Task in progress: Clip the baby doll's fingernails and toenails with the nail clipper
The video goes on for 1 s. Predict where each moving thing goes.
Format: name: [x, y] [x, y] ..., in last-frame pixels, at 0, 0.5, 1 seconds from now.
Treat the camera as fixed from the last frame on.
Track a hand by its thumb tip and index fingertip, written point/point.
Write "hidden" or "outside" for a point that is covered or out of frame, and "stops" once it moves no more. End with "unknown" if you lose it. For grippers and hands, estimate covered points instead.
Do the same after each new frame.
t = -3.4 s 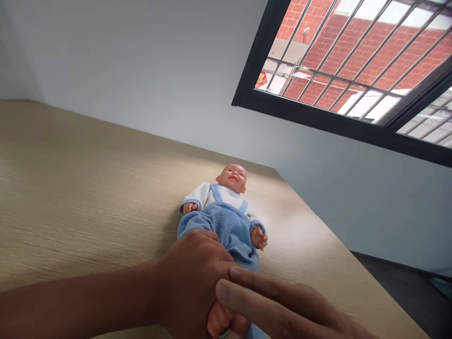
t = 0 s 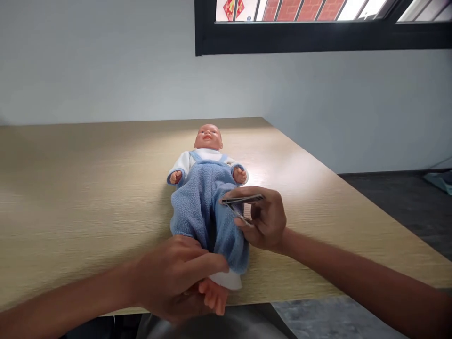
baby doll in blue overalls: [208, 186] [214, 187] [216, 181]
metal nail clipper: [240, 205] [250, 170] [263, 169]
left hand: [218, 296]/[225, 282] [253, 291]/[255, 239] [245, 302]/[270, 233]
right hand: [231, 222]/[241, 192] [247, 174]/[248, 165] [263, 172]/[262, 163]

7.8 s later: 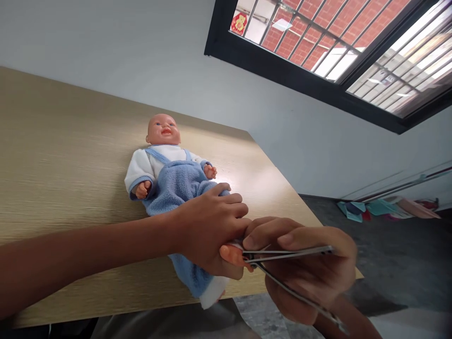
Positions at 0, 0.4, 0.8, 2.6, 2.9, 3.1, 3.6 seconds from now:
metal nail clipper: [286, 268] [285, 264] [270, 258] hidden hidden hidden [254, 277]
left hand: [243, 271]/[236, 238] [241, 267]/[235, 238] [241, 265]/[231, 239] [251, 268]/[238, 236] [250, 268]/[235, 236] [244, 261]/[235, 235] [248, 264]/[235, 235]
right hand: [277, 309]/[284, 241] [253, 279]/[272, 241] [248, 275]/[253, 257] unknown

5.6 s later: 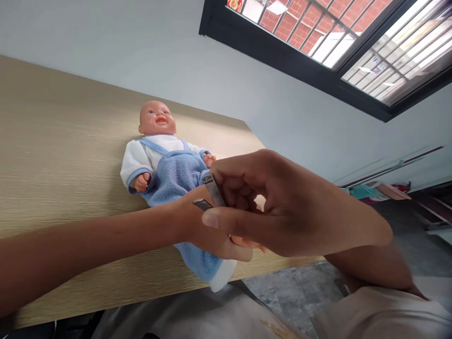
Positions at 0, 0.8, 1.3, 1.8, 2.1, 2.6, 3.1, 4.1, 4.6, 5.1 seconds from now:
baby doll in blue overalls: hidden hidden [182, 183] [179, 213] [179, 217] [184, 218] [185, 217] [179, 203] [183, 195] [183, 195]
metal nail clipper: [210, 193] [203, 198] [227, 141] [141, 156] [132, 170] [136, 170] [139, 170] [134, 168] [134, 187] [178, 131]
right hand: [207, 219]/[249, 217] [201, 221]/[250, 208] [218, 149]/[220, 151] [126, 174]/[144, 173] [124, 188]/[141, 180] [127, 187]/[152, 180] [128, 184]/[141, 173] [134, 187]/[131, 158] [139, 198]/[125, 171] [171, 132]/[176, 135]

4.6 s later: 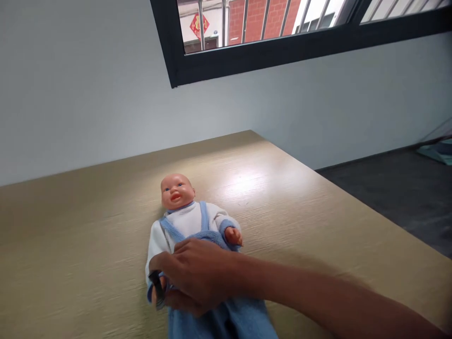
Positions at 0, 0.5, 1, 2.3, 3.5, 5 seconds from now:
baby doll in blue overalls: [201, 273] [201, 273] [204, 280] [199, 328] [204, 328] [205, 330]
metal nail clipper: [157, 287] [178, 222] [171, 253] outside outside outside
right hand: [164, 295]/[148, 274] [172, 231]/[178, 223] [163, 260]/[171, 243] outside outside outside

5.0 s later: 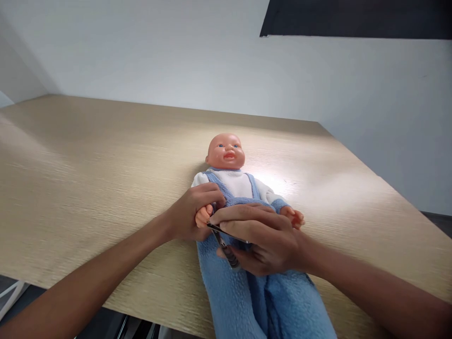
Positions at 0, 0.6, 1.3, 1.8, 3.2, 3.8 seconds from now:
baby doll in blue overalls: [244, 243] [244, 243] [243, 243] [244, 242] [233, 243] [233, 244]
metal nail clipper: [225, 241] [223, 248] [229, 234] [234, 190] [223, 211] [221, 223]
left hand: [220, 225]/[219, 215] [222, 216]/[219, 214] [225, 221]/[219, 215] [224, 216]/[225, 216] [223, 207]/[216, 206] [220, 210]/[215, 207]
right hand: [226, 244]/[220, 235] [223, 242]/[222, 249] [225, 230]/[223, 229] [235, 199]/[236, 174] [233, 222]/[235, 193] [231, 236]/[232, 223]

